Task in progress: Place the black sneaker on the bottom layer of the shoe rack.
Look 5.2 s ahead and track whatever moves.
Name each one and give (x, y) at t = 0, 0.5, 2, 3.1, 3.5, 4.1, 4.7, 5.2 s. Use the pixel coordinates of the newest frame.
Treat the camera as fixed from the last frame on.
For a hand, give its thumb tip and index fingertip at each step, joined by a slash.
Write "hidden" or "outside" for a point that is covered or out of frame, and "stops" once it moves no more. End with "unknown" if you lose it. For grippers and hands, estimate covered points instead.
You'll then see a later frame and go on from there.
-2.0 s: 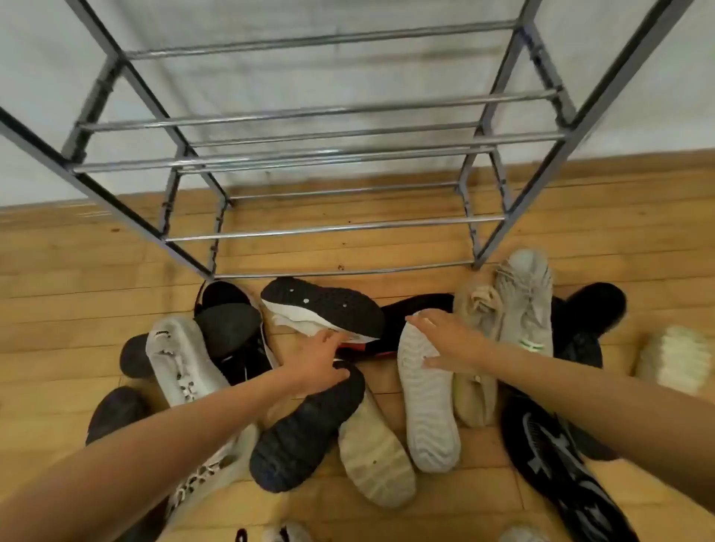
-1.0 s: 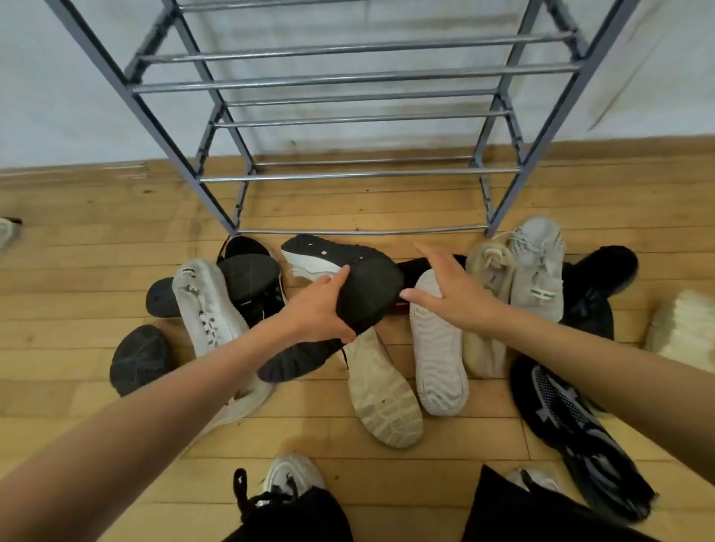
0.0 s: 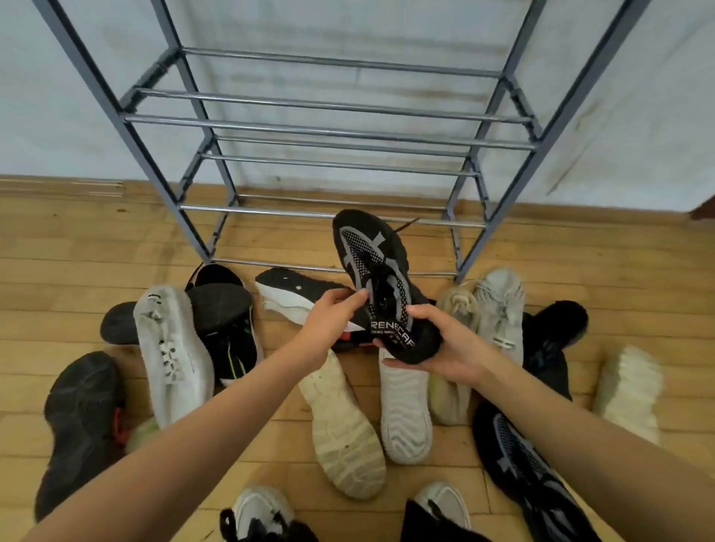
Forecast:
black sneaker with grey pattern: (382, 285) (405, 326) (402, 336) (326, 311) (327, 312) (316, 301) (259, 224) (250, 221)
black sneaker with grey pattern: (531, 475) (531, 475) (528, 411) (386, 336) (386, 336) (389, 330) (328, 236) (293, 225)
left hand: (366, 288)/(351, 292) (407, 350)/(388, 321) (399, 362)/(388, 333) (317, 341)/(317, 317) (335, 373)/(311, 321) (301, 342)/(295, 318) (255, 256)/(246, 240) (239, 252)/(233, 235)
right hand: (403, 313)/(381, 311) (418, 369)/(410, 356) (569, 407)/(566, 411) (379, 378)/(413, 347) (386, 387)/(406, 373) (398, 362)/(405, 350) (341, 261)/(340, 250) (301, 248)/(300, 243)

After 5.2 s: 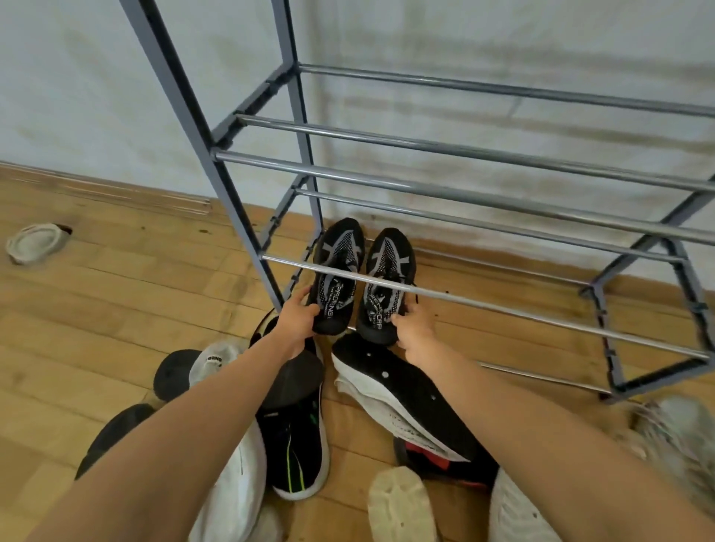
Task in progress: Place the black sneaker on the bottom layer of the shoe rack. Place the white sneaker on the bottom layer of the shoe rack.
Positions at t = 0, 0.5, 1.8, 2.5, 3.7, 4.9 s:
white sneaker: (520, 516) (520, 516) (508, 541) (526, 529) (455, 400) (393, 398)
white sneaker: (229, 458) (229, 458) (229, 458) (229, 458) (229, 458) (242, 440)
left hand: (316, 310)/(312, 284) (310, 301)/(307, 282) outside/(452, 511) outside/(540, 532) (473, 443)/(482, 430) (223, 476)/(225, 439)
right hand: (391, 316)/(389, 306) (389, 310)/(389, 307) (540, 538)/(564, 481) (560, 516)/(582, 504) (506, 499)/(515, 446) (415, 461)/(413, 419)

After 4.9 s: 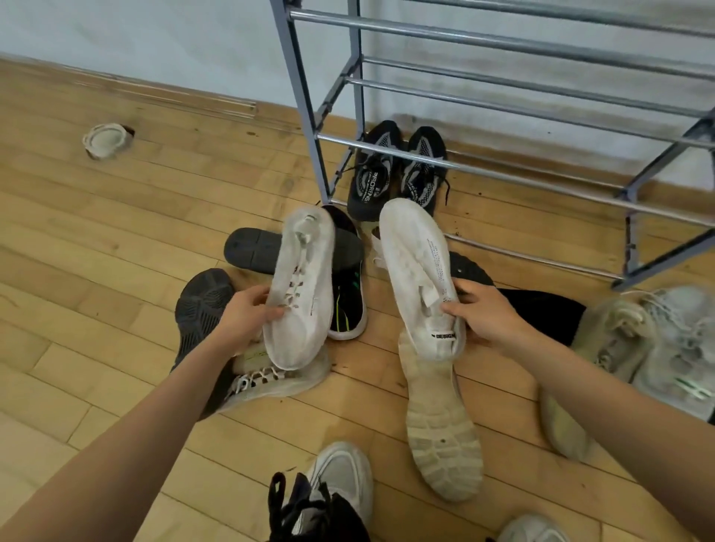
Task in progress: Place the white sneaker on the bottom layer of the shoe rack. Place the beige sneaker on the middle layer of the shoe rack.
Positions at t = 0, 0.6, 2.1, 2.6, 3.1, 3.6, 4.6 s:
white sneaker: (422, 279) (477, 291) (496, 283) (571, 233) (577, 220) (581, 220) (584, 219)
white sneaker: (301, 287) (382, 271) (431, 275) (515, 204) (526, 201) stops
beige sneaker with yellow stripe: (598, 369) (598, 369) (598, 369) (598, 369) (598, 369) (598, 369) (614, 384)
left hand: (287, 310)/(286, 289) (381, 235)/(405, 247) (425, 337)/(412, 303) (506, 238)/(490, 226) (513, 234)/(500, 221) (510, 233)/(499, 220) (570, 402)/(570, 376)
right hand: (441, 307)/(441, 281) (503, 315)/(492, 299) (499, 348)/(518, 308) (571, 281)/(594, 251) (590, 260)/(600, 234) (588, 255)/(604, 235) (661, 371)/(652, 346)

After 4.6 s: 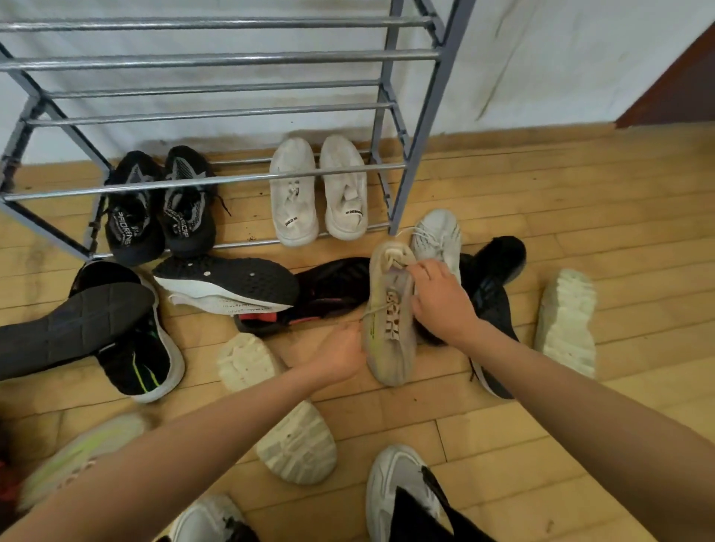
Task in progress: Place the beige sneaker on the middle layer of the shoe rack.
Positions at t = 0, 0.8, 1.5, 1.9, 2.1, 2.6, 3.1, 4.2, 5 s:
beige sneaker with yellow stripe: (391, 314) (373, 310) (312, 316) (304, 307) (281, 305) (207, 337) (196, 334) (304, 286) (308, 291)
beige sneaker with yellow stripe: (80, 460) (80, 460) (80, 460) (80, 460) (80, 460) (92, 473) (72, 457) (234, 299) (228, 305)
left hand: (372, 344)/(371, 321) (345, 331)/(345, 302) (286, 339)/(262, 316) (230, 414)/(238, 363) (221, 407)/(225, 367) (103, 513)/(61, 439) (95, 481)/(48, 421) (261, 277)/(200, 259) (218, 360)/(213, 327)
right hand: (416, 288)/(410, 271) (411, 276)/(381, 247) (344, 329)/(337, 314) (328, 341)/(331, 313) (310, 342)/(307, 309) (231, 366)/(237, 330) (229, 364)/(231, 326) (328, 313)/(332, 291) (324, 342)/(331, 291)

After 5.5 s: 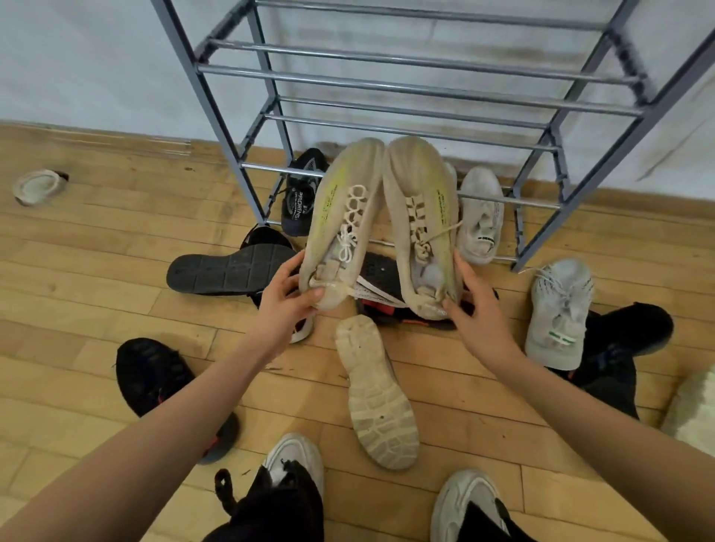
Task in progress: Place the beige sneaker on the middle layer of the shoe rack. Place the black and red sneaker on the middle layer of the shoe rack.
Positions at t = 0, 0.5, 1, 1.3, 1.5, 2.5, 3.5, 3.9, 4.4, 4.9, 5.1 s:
beige sneaker with yellow stripe: (422, 227) (377, 144) (330, 125) (331, 129) stops
beige sneaker with yellow stripe: (341, 224) (307, 135) (279, 123) stops
black and red sneaker: (171, 397) (171, 397) (171, 397) (171, 397) (171, 397) (171, 397) (252, 300) (357, 275) (361, 275) (369, 269) (368, 275)
black and red sneaker: (425, 313) (425, 313) (425, 313) (425, 313) (425, 313) (425, 313) (425, 313) (425, 313) (436, 300) (446, 295) (457, 297)
left hand: (326, 293)/(309, 254) (303, 179)/(288, 159) (261, 152)/(260, 134) (254, 146)/(258, 134) (253, 144)/(258, 132) (225, 354)/(222, 333) (251, 332)/(233, 310) (341, 285)/(341, 274) (352, 309)/(344, 267) (355, 302)/(344, 258) (353, 304)/(343, 261)
right hand: (443, 300)/(454, 249) (385, 184)/(396, 153) (333, 147)/(340, 124) (331, 149)/(342, 132) (331, 149)/(343, 132) (261, 334)/(258, 295) (272, 303)/(274, 303) (395, 279)/(390, 282) (436, 324)/(432, 298) (455, 319)/(453, 310) (476, 308)/(467, 308)

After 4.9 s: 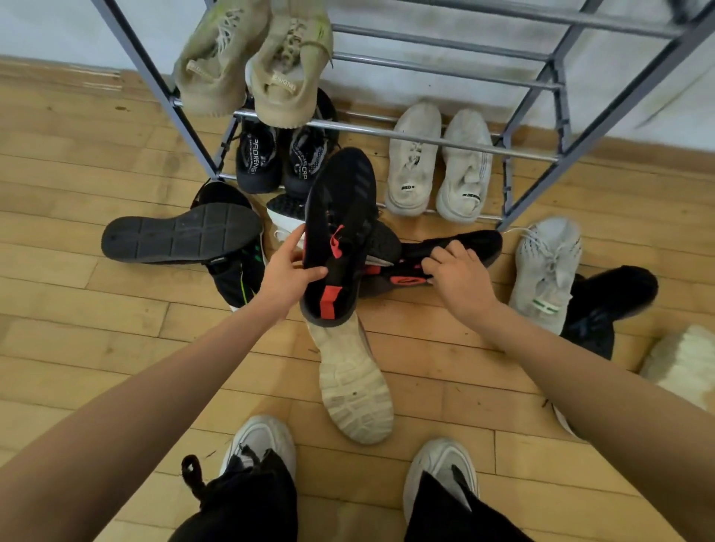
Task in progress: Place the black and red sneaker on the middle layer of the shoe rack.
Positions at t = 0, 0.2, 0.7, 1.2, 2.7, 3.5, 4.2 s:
black and red sneaker: (338, 237) (337, 244) (344, 276) (340, 274) (398, 118) (455, 68) (445, 63)
black and red sneaker: (427, 264) (440, 268) (428, 292) (428, 292) (489, 133) (520, 87) (510, 85)
left hand: (324, 274)/(311, 223) (322, 277)/(309, 226) (334, 303)/(320, 260) (326, 338)/(316, 311) (361, 207)/(366, 168) (413, 126)/(419, 99) (406, 118)/(409, 89)
right hand: (436, 290)/(434, 280) (460, 280)/(450, 279) (449, 284)/(437, 283) (436, 335)/(454, 328) (492, 231)/(500, 202) (525, 138)/(520, 135) (518, 131)/(510, 127)

